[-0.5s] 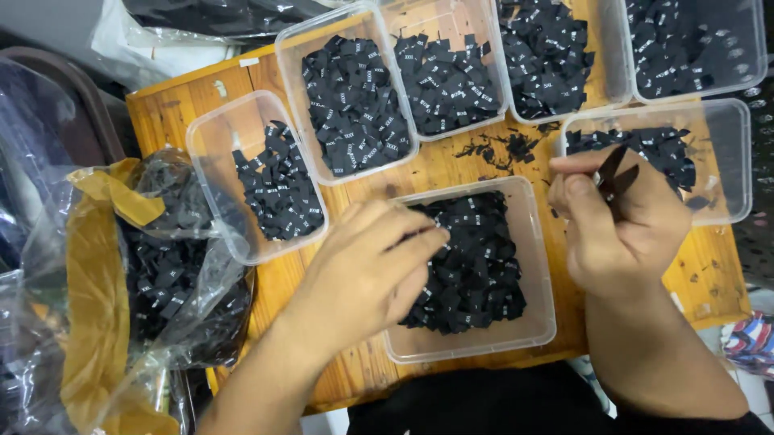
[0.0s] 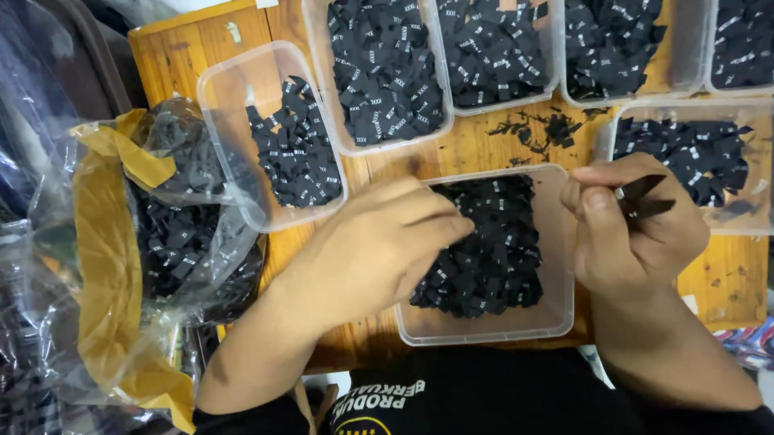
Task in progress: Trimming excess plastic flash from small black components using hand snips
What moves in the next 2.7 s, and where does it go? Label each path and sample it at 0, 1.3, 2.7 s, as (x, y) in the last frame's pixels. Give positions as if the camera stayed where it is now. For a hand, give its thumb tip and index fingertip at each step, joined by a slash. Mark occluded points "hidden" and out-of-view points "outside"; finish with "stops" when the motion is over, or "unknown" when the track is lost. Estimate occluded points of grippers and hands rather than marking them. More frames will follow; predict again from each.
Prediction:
black hand snips: (636, 203) (579, 248) (534, 293)
left hand: (443, 233)/(468, 226) (446, 246)/(468, 241) (411, 262)/(403, 267)
right hand: (597, 182)/(582, 173) (527, 233)/(524, 218) (525, 335)/(522, 262)

